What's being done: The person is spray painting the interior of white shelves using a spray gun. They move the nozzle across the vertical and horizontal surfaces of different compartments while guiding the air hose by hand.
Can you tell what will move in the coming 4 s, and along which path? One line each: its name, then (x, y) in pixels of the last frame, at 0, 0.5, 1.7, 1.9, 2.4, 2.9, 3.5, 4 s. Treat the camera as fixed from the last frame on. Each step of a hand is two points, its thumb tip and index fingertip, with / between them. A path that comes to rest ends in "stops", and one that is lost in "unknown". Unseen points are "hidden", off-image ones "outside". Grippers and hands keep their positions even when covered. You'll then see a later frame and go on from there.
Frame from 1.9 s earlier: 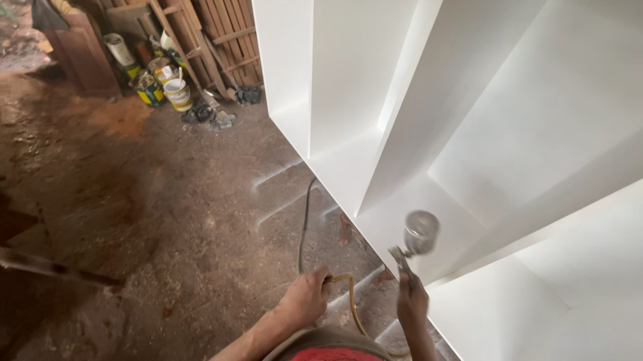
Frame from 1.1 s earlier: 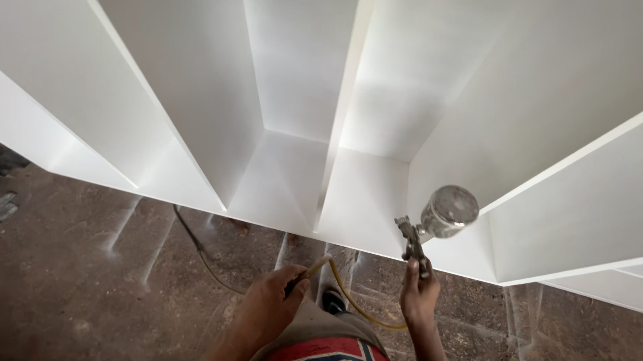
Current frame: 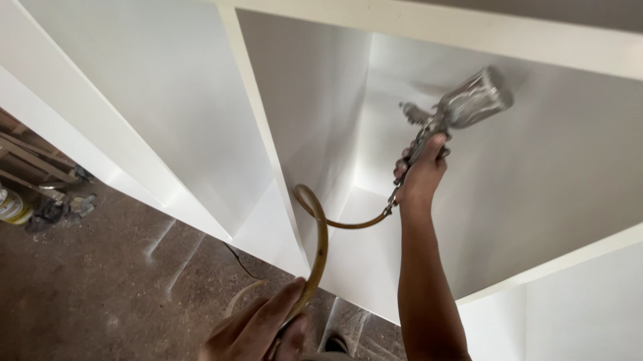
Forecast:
metal spray gun with paint cup: (443, 117) (416, 160) (401, 214) (382, 210) (417, 237) (417, 347) (368, 292) (425, 327)
yellow air hose: (321, 231) (327, 249) (316, 264) (315, 268) (309, 268) (297, 309) (301, 319) (312, 316)
left hand: (299, 319)/(295, 286) (308, 307)/(307, 289) (287, 302)/(295, 294) (291, 305)/(298, 295) (278, 295)/(290, 288) (263, 322)/(278, 308) (276, 332)/(287, 321) (283, 330)/(295, 318)
right hand: (447, 134)/(416, 148) (401, 187)/(391, 191) (379, 223)/(382, 237) (364, 221)/(365, 233) (391, 245)/(389, 256) (385, 346)/(379, 354) (352, 310)/(352, 316) (395, 325)/(398, 339)

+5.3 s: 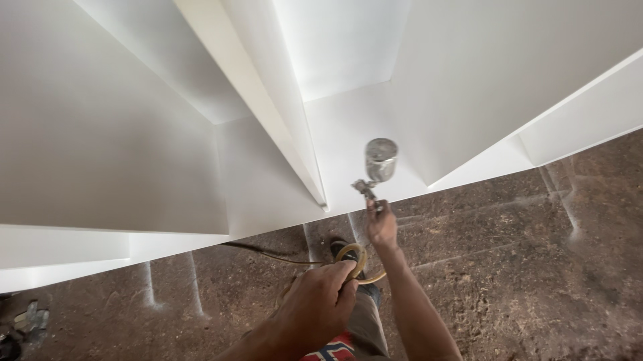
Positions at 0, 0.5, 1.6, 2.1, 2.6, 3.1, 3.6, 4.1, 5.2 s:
metal spray gun with paint cup: (374, 179) (408, 171) (383, 155) (369, 145) (360, 126) (389, 115) (342, 111) (345, 106) (393, 110)
yellow air hose: (360, 252) (357, 248) (351, 229) (363, 216) (377, 194) (381, 188) (373, 188) (368, 187) (376, 199)
left hand: (355, 283)/(353, 269) (349, 281)/(349, 269) (353, 268)/(349, 267) (370, 249)/(364, 255) (389, 229)/(384, 229) (389, 229)/(387, 224) (388, 228)/(382, 224) (380, 226)/(377, 212) (374, 241)/(373, 231)
right hand: (369, 200)/(375, 203) (390, 188)/(399, 195) (372, 174)/(380, 182) (362, 165)/(372, 173) (353, 145)/(362, 155) (375, 131)/(386, 142) (340, 128)/(349, 137) (341, 123)/(351, 133) (378, 127)/(395, 136)

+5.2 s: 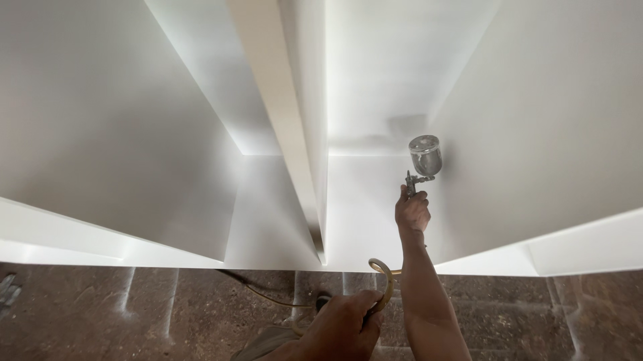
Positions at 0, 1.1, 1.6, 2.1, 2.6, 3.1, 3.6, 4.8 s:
metal spray gun with paint cup: (421, 174) (411, 267) (428, 190) (414, 172) (440, 101) (432, 135) (436, 283) outside
yellow air hose: (388, 274) (336, 354) (399, 282) (399, 259) (404, 239) (393, 268) outside outside
left hand: (376, 320)/(377, 307) outside (384, 319)/(384, 312) (392, 295)/(392, 283) (396, 291)/(394, 268) (378, 307)/(380, 288) outside outside
right hand: (402, 187)/(417, 200) (385, 284)/(390, 288) (408, 203)/(418, 215) (398, 188)/(410, 198) (415, 129)/(434, 135) (412, 161)/(427, 167) (413, 317)/(422, 315) outside

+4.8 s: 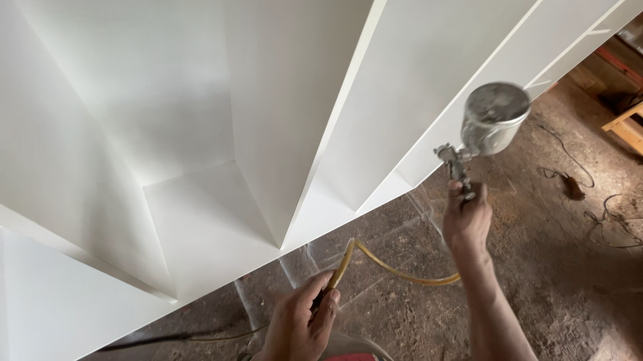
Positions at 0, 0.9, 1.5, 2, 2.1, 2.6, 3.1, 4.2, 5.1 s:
metal spray gun with paint cup: (469, 150) (379, 209) (565, 72) (461, 134) (434, 151) (361, 211) (403, 167) (454, 133) (390, 182)
yellow air hose: (352, 245) (349, 274) (372, 217) (349, 234) (345, 242) (337, 270) (346, 248) (367, 236) (365, 256)
left hand: (335, 292)/(336, 272) (345, 303)/(344, 294) (351, 302)/(348, 274) (339, 289)/(339, 270) (337, 289)/(336, 270) (335, 293)/(334, 293) (344, 288)/(343, 272) (362, 288)/(363, 265) (366, 289)/(364, 280)
right hand: (459, 182)/(460, 187) (377, 233)/(386, 237) (542, 118)/(543, 113) (450, 163)/(451, 171) (425, 181)/(429, 186) (359, 234)/(369, 235) (397, 193)/(406, 196) (443, 164)/(446, 170) (388, 206)/(395, 206)

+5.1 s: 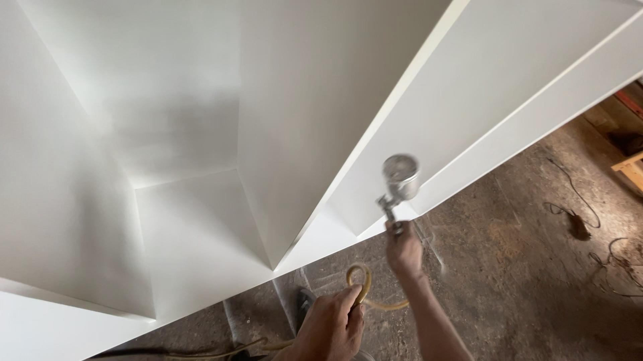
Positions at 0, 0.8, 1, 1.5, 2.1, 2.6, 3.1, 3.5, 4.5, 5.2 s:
metal spray gun with paint cup: (395, 198) (526, 95) (450, 142) (359, 199) (435, 122) (426, 124) (344, 180) (392, 92) hidden (413, 22)
yellow air hose: (367, 273) (378, 227) (370, 249) (347, 271) (355, 247) (356, 240) (346, 258) (353, 213) (328, 239) (343, 202)
left hand: (365, 307)/(364, 298) (371, 296)/(370, 265) (363, 298)/(366, 280) (343, 299)/(341, 276) (354, 304)/(349, 276) (354, 294)/(350, 266) (349, 287)/(344, 268) (365, 275)/(360, 249) (337, 263)/(326, 244) (354, 254)/(339, 237)
right hand: (391, 223)/(397, 222) (505, 138)/(499, 137) (439, 174)/(440, 178) (359, 220)/(367, 226) (419, 152)/(426, 159) (415, 153)/(419, 158) (342, 199)/(352, 205) (378, 125)/(383, 130) (313, 198)/(320, 198) (358, 71)/(372, 78)

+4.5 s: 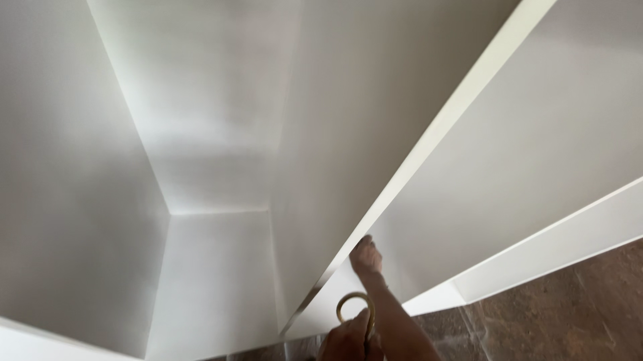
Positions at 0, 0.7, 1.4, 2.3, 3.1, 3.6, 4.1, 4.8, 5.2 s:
metal spray gun with paint cup: hidden (507, 79) hidden (501, 93) (385, 215) (489, 166) outside outside outside
yellow air hose: (368, 300) (392, 264) (377, 287) (390, 269) (379, 299) (360, 297) outside outside outside
left hand: (374, 332)/(365, 306) (395, 329)/(381, 303) (395, 330)/(377, 299) (397, 335)/(379, 300) (394, 342)/(377, 302) outside/(353, 334) outside outside outside
right hand: (359, 241)/(366, 242) (433, 123)/(447, 132) (361, 221)/(371, 215) (443, 131)/(456, 137) (372, 229)/(385, 234) (455, 197)/(467, 193) outside outside outside

